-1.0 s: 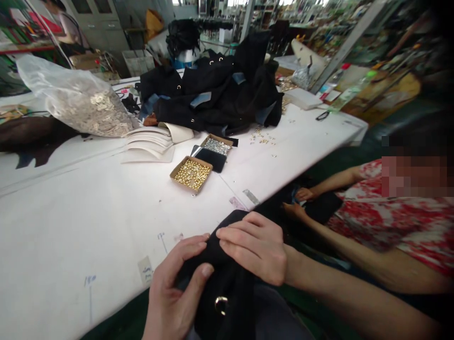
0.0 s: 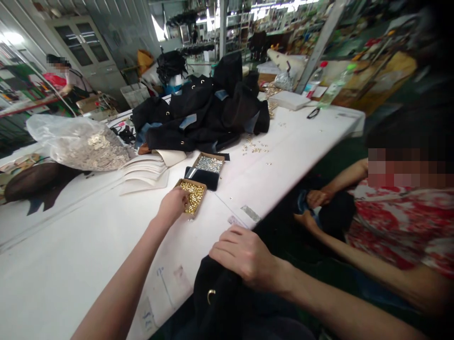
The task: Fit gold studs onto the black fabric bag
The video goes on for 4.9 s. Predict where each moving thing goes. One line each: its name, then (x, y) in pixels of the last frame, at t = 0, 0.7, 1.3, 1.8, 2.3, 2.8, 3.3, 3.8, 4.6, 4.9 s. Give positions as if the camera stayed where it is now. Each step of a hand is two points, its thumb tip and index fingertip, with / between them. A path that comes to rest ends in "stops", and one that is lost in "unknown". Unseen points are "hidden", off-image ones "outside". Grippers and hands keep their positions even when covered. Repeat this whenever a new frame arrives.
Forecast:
black fabric bag with gold ring and blue trim: (221, 300) (224, 284) (224, 293) (236, 308) (229, 334) outside outside (221, 333) outside outside
small gold stud: hidden hidden hidden hidden (210, 270) (213, 275) hidden hidden (207, 285) (208, 286)
left hand: (185, 197)/(189, 202) (188, 200)/(192, 204) (190, 204)/(191, 208) (200, 230)/(201, 226) (210, 270)/(208, 256) (207, 277)/(216, 274) (205, 280)/(219, 272) (201, 284)/(219, 275) (206, 283)/(211, 286) (208, 286)/(209, 291)
right hand: (218, 260)/(211, 258) (219, 254)/(218, 255) (220, 260)/(215, 260) (230, 268)/(221, 263) (230, 285)/(217, 278) (230, 293)/(216, 285) (225, 290)/(215, 281) (220, 281)/(212, 275) (218, 294)/(211, 288) (218, 294)/(211, 291)

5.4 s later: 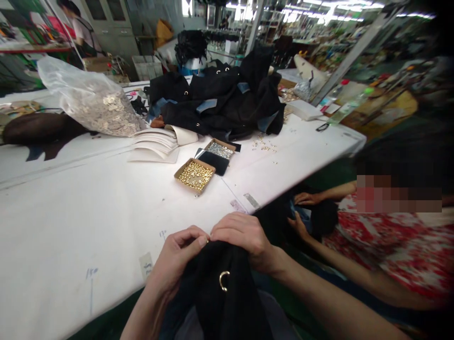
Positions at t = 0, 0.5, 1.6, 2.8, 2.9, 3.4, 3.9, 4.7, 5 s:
black fabric bag with gold ring and blue trim: (223, 285) (191, 278) (183, 252) (175, 259) (170, 263) (171, 261) (169, 254) (175, 252) (180, 255)
left hand: (208, 237)/(209, 245) (153, 251)/(155, 237) (135, 244)/(136, 240) unknown
right hand: (219, 243)/(213, 242) (187, 223)/(182, 223) (180, 216)/(179, 210) (182, 213)/(178, 210) (179, 214)/(173, 211) (173, 211)/(169, 206) (171, 214)/(165, 208) (171, 215)/(167, 207) (172, 212)/(164, 202)

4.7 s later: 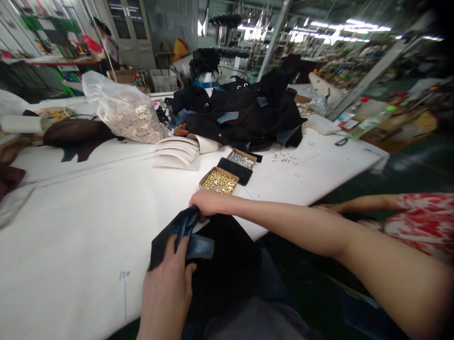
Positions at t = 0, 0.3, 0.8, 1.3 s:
black fabric bag with gold ring and blue trim: (211, 262) (216, 265) (219, 263) (229, 267)
left hand: (186, 260)/(187, 237) (182, 255)/(186, 251) (198, 231)/(187, 247) (182, 230)/(182, 249)
right hand: (203, 222)/(197, 214) (204, 220)/(196, 210) (222, 259)/(230, 251) (254, 249)/(256, 261)

